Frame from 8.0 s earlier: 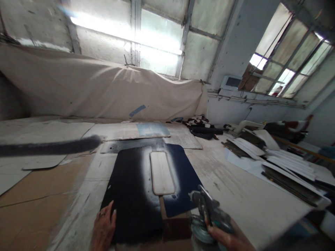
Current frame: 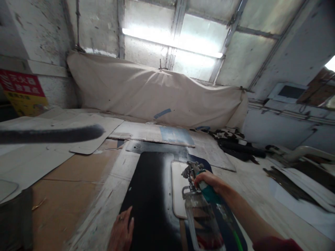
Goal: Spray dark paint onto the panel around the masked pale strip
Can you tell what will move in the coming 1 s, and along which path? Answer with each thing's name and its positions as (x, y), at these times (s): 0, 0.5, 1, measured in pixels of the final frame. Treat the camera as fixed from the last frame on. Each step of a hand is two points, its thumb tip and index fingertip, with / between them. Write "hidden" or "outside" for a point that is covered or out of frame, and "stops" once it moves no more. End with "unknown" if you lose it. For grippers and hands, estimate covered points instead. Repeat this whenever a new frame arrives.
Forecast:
metal spray gun with paint cup: (200, 204) (204, 227) outside
right hand: (197, 183)/(195, 182) (202, 208)/(200, 206) (213, 246)/(209, 241)

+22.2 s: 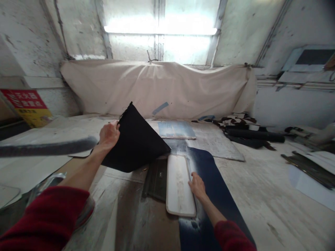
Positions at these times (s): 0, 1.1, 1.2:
right hand: (191, 180)/(191, 175) (183, 179)/(180, 181) (183, 179)/(180, 181)

